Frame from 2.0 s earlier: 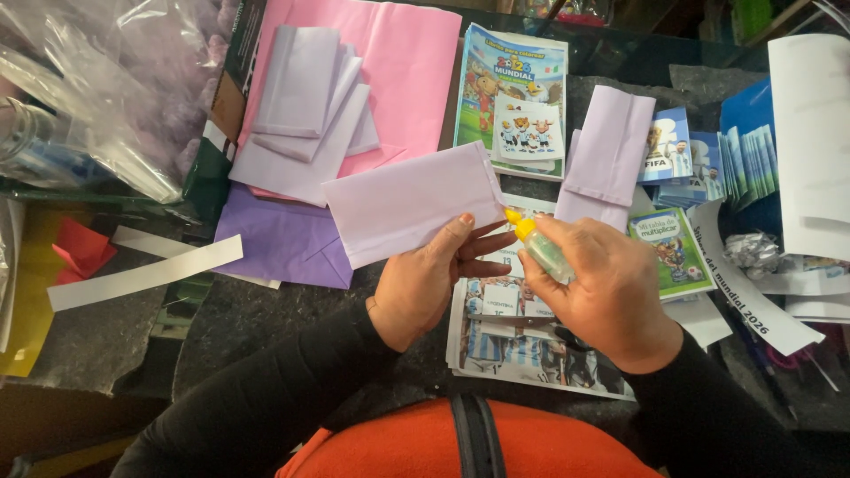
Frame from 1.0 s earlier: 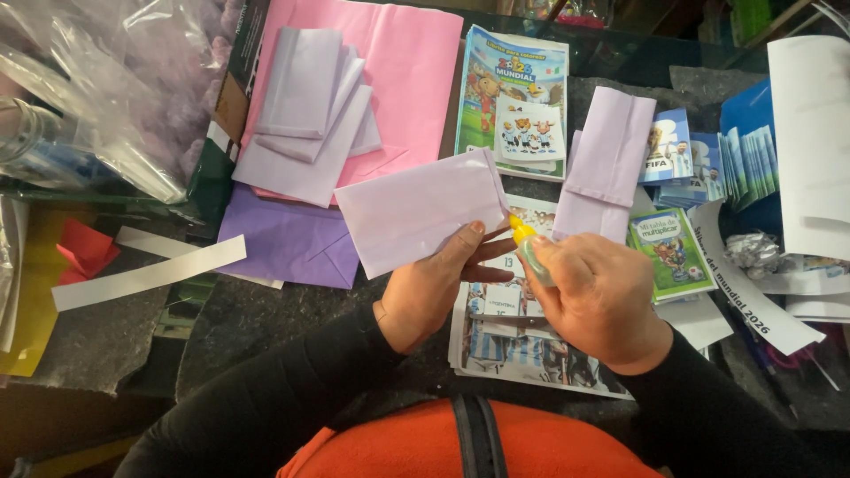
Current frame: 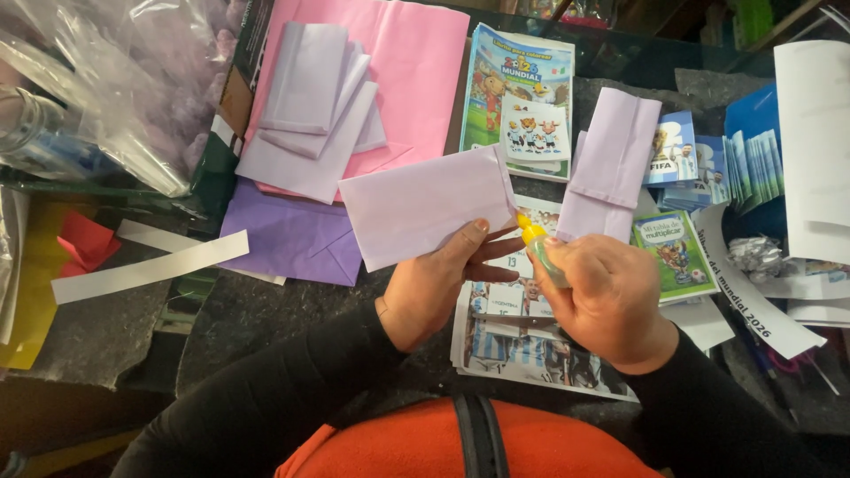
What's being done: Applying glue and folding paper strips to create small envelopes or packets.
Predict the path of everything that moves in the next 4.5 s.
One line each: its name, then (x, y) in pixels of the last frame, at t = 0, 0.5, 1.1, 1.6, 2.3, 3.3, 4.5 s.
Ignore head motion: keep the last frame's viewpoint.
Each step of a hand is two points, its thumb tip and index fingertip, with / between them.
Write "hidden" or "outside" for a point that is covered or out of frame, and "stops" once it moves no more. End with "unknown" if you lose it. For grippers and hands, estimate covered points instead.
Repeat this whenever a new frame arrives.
small glue bottle with yellow nozzle: (543, 252) (546, 250) (547, 250) (546, 251) (546, 251) (590, 240) (571, 249)
right hand: (530, 260)/(549, 251) (532, 256)/(555, 251) (534, 258)/(555, 249) (533, 258)/(555, 251) (533, 258)/(552, 249) (571, 248)/(591, 251) (554, 250)/(580, 244)

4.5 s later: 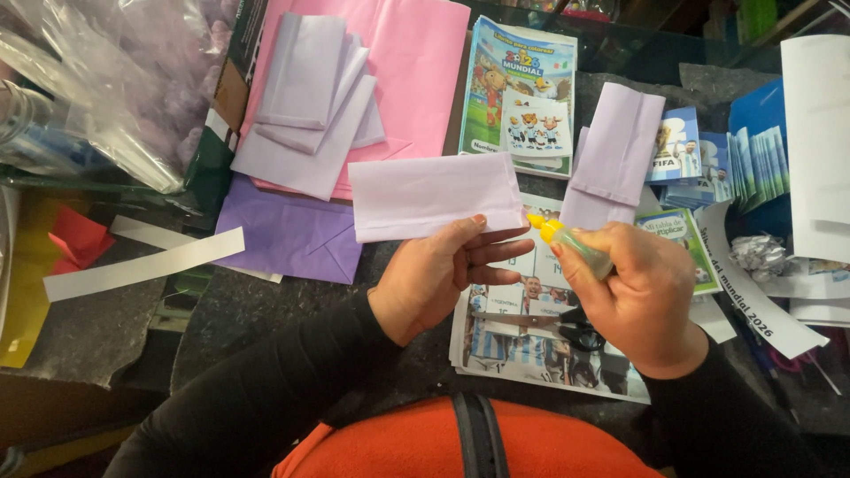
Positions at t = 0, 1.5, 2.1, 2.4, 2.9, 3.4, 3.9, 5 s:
small glue bottle with yellow nozzle: (572, 246) (620, 203) (584, 235) (587, 238) (582, 235) (606, 226) (596, 223) (754, 182)
lilac folded paper envelope: (436, 197) (446, 195) (454, 208) (453, 210) (459, 211) (476, 204) (490, 156) (701, 76)
left hand: (477, 220)/(509, 214) (480, 223)/(515, 222) (490, 234)/(525, 239) (489, 237)/(523, 241) (491, 241)/(520, 249) (484, 266)/(497, 264) (492, 247)/(499, 255) (491, 239)/(492, 247)
right hand: (555, 246)/(581, 241) (602, 226)/(611, 182) (548, 249)/(565, 231) (542, 258)/(561, 235) (535, 252)/(560, 234) (555, 236)/(583, 228) (549, 224)/(576, 220) (677, 180)/(705, 183)

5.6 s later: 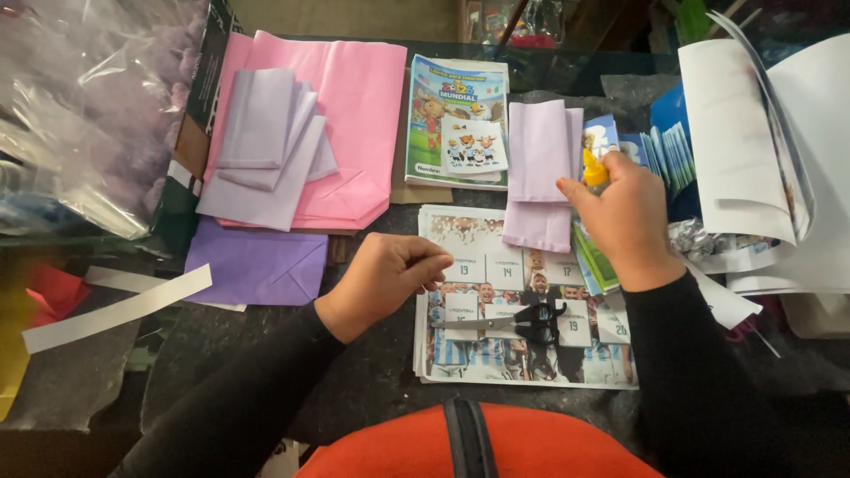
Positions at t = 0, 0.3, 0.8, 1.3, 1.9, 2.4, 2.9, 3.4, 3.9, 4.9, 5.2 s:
small glue bottle with yellow nozzle: (595, 174) (588, 173) (517, 222) (514, 217) (513, 222) (518, 214) (527, 218) (529, 228) (531, 216) (518, 248) (515, 257)
lilac folded paper envelope: (256, 118) (256, 118) (256, 118) (256, 118) (266, 104) (276, 114) (464, 206) (455, 193) (420, 177) stops
left hand: (447, 262)/(443, 269) (449, 279)/(437, 281) (437, 253)/(436, 255) (441, 256)/(440, 255) (265, 154)/(276, 144) (284, 159)/(281, 157) (446, 280)/(450, 271) (425, 224)/(406, 189) (420, 220)/(439, 223) (411, 219)/(430, 217) (417, 223)/(435, 219)
right hand: (560, 183)/(596, 176) (552, 185)/(587, 181) (501, 242)/(517, 221) (495, 238)/(501, 218) (493, 239)/(500, 222) (492, 235)/(502, 223) (491, 235)/(496, 233) (492, 246)/(504, 241) (482, 237)/(502, 230) (469, 259)/(496, 244) (465, 267)/(496, 249)

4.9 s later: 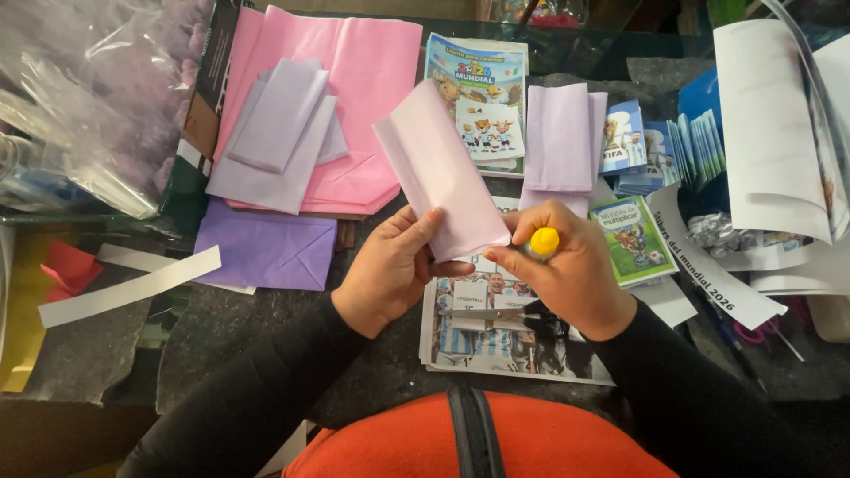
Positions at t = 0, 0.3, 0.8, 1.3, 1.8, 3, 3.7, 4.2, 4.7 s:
small glue bottle with yellow nozzle: (543, 243) (540, 252) (539, 253) (556, 237) (524, 275) (541, 262) (563, 223) (549, 235) (554, 240)
left hand: (431, 209)/(450, 209) (437, 214)/(455, 210) (440, 216)/(456, 215) (427, 207)/(444, 201) (439, 216)/(457, 213) (436, 214)/(448, 201) (435, 210)/(448, 201) (441, 218)/(452, 204) (453, 236)/(460, 201)
right hand: (491, 253)/(520, 239) (487, 261)/(520, 244) (486, 264)/(520, 243) (526, 244)/(540, 228) (496, 259)/(499, 239) (504, 274)/(520, 241) (553, 244)/(549, 214) (527, 245)/(536, 225) (526, 242)/(547, 226)

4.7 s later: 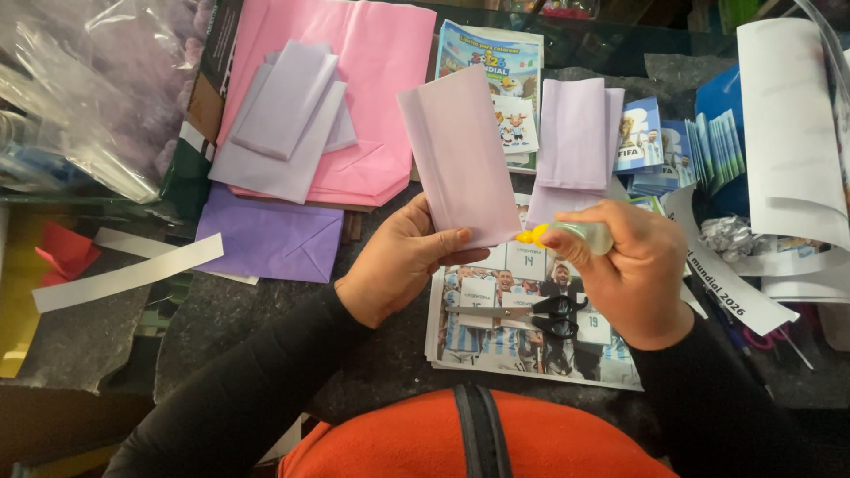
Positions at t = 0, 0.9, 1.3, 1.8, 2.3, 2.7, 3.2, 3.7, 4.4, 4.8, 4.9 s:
small glue bottle with yellow nozzle: (571, 238) (579, 237) (576, 241) (571, 244) (579, 241) (558, 247) (559, 245) (551, 249) (547, 249) (548, 246) (548, 243)
left hand: (465, 231)/(472, 195) (467, 233)/(474, 199) (469, 236)/(472, 203) (469, 236)/(472, 203) (469, 241)/(471, 205) (471, 241)/(472, 207) (467, 238)/(469, 206) (468, 237)/(471, 202) (469, 240)/(471, 207) (470, 241)/(473, 208) (469, 241)/(474, 214)
right hand: (542, 239)/(564, 224) (553, 228)/(571, 225) (547, 235)/(565, 226) (540, 238)/(558, 231) (565, 233)/(570, 236) (526, 242)/(545, 230) (525, 241)/(551, 230) (519, 249)/(545, 235) (518, 247)/(542, 232) (514, 241)/(543, 232) (515, 238)/(545, 230)

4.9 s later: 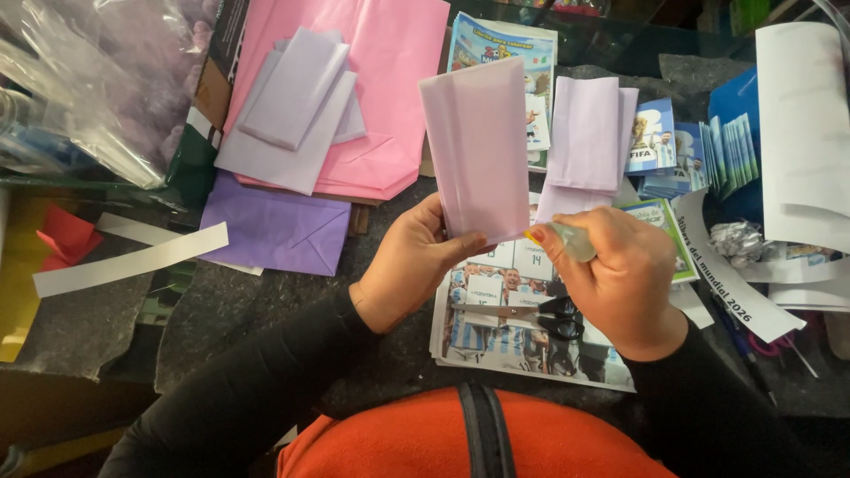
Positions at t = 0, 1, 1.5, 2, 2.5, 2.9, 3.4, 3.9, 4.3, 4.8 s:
small glue bottle with yellow nozzle: (564, 240) (539, 247) (547, 246) (522, 258) (527, 259) (541, 256) (537, 256) (533, 260) (543, 259) (533, 260)
lilac folded paper envelope: (477, 151) (500, 150) (487, 148) (489, 153) (489, 155) (487, 153) (492, 150) (494, 147) (491, 141) (487, 141)
left hand: (481, 236)/(486, 209) (484, 233)/(505, 215) (479, 230)/(501, 202) (479, 230)/(498, 211) (479, 231)/(497, 212) (478, 232)/(504, 201) (484, 238)/(509, 203) (484, 237)/(509, 205) (482, 236)/(504, 212) (484, 236)/(502, 214)
right hand: (531, 234)/(561, 227) (507, 241)/(532, 232) (517, 238)/(540, 236) (494, 256)/(515, 237) (497, 259)/(519, 239) (514, 250)/(538, 234) (512, 254)/(533, 233) (504, 258)/(528, 237) (513, 257)/(541, 236) (503, 259)/(527, 237)

